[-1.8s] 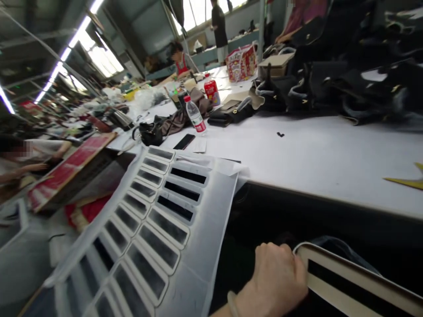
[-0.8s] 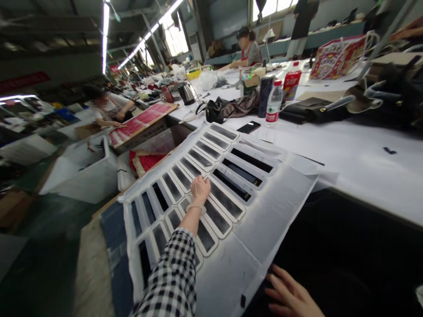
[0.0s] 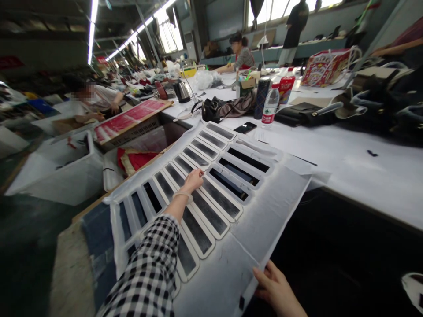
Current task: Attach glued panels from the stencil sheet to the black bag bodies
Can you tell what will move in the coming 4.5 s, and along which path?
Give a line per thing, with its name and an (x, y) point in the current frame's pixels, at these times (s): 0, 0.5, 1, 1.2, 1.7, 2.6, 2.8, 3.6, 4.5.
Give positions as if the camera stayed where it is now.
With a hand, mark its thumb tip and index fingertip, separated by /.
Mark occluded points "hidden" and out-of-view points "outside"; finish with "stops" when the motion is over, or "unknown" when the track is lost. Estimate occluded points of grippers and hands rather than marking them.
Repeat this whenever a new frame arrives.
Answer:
cream-edged oblong panel with dark centre: (220, 199) (220, 198) (216, 194) (219, 190) (287, 211) outside outside outside outside
black bag body with cream lining: (414, 291) (414, 291) (414, 291) (414, 291) (414, 291) outside outside outside outside
left hand: (206, 176)/(203, 174) (205, 175)/(203, 174) (202, 167)/(202, 169) (202, 173)/(203, 172) unknown
right hand: (254, 263)/(250, 257) (252, 257)/(249, 254) (254, 255)/(249, 247) (255, 254)/(249, 245) (257, 255)/(250, 242) unknown

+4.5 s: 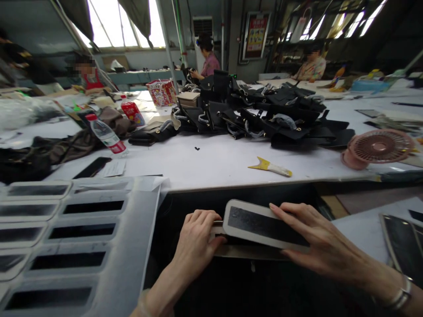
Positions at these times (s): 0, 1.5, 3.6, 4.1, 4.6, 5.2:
cream-edged oblong panel with dark centre: (267, 226) (258, 238) (253, 237) (248, 233) (247, 232) (251, 235)
black bag body with cream lining: (254, 254) (267, 256) (273, 257) (271, 257) (273, 262) (269, 267)
left hand: (220, 234)/(220, 224) (202, 233)/(217, 232) unknown
right hand: (287, 242)/(271, 209) (250, 240)/(242, 235) (231, 245)/(219, 242) (231, 243)/(219, 241) (230, 242)/(218, 240) (224, 243)/(213, 241)

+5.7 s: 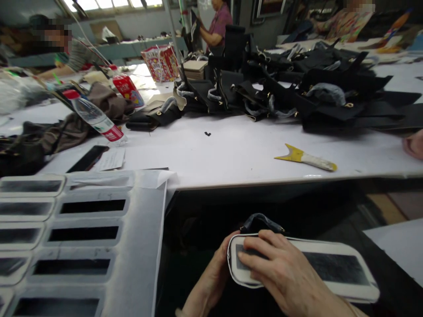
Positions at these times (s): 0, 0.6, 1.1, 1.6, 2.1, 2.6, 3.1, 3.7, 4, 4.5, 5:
black bag body with cream lining: (299, 286) (301, 291) (302, 288) (305, 296) (305, 299) (298, 297) (298, 299) (301, 300) (303, 297) (302, 299) (301, 302)
left hand: (226, 243)/(239, 233) (229, 244)/(241, 235) (231, 240)/(246, 237) (243, 238)/(245, 246) (240, 234)/(242, 241) (224, 250)/(239, 243) (238, 268)/(231, 274) (252, 281)/(241, 297) (255, 281)/(244, 297) (252, 298)/(255, 293) (250, 297)/(261, 292)
right hand: (255, 265)/(239, 261) (246, 271)/(239, 268) (247, 269)/(237, 261) (249, 272)/(240, 264) (250, 271)/(242, 268) (249, 269)/(243, 268) (249, 270)/(241, 266) (250, 270)/(245, 268) (251, 265)/(246, 264) (245, 269)/(247, 265) (247, 269)/(243, 260)

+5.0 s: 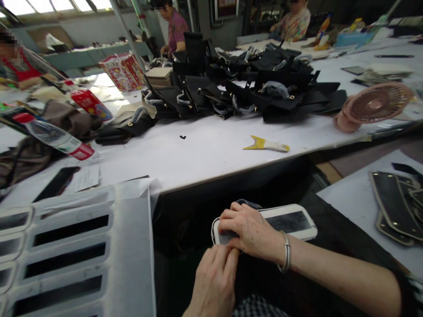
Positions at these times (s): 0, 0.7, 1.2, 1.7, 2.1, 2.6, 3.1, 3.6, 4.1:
black bag body with cream lining: (266, 253) (267, 254) (265, 247) (267, 247) (267, 248) (268, 247) (269, 245) (271, 244) (273, 244)
left hand: (230, 261)/(239, 256) (234, 264)/(243, 272) (201, 239)/(200, 230) (209, 229)/(226, 224) (208, 231)/(224, 225) (211, 230)/(228, 227) (216, 232)/(226, 227) (219, 231)/(221, 218) (218, 228)/(219, 216)

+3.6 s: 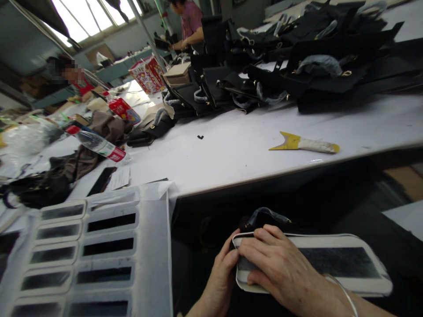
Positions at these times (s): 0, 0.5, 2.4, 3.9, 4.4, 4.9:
cream-edged oblong panel with dark centre: (311, 262) (311, 263) (294, 251) (292, 252) (289, 250) (286, 249)
black bag body with cream lining: (307, 284) (310, 288) (298, 258) (295, 268) stops
left hand: (236, 250)/(240, 232) (235, 247)/(238, 230) (367, 288)/(377, 268) (364, 280)/(379, 271) (371, 282)/(381, 271) (370, 278)/(378, 273)

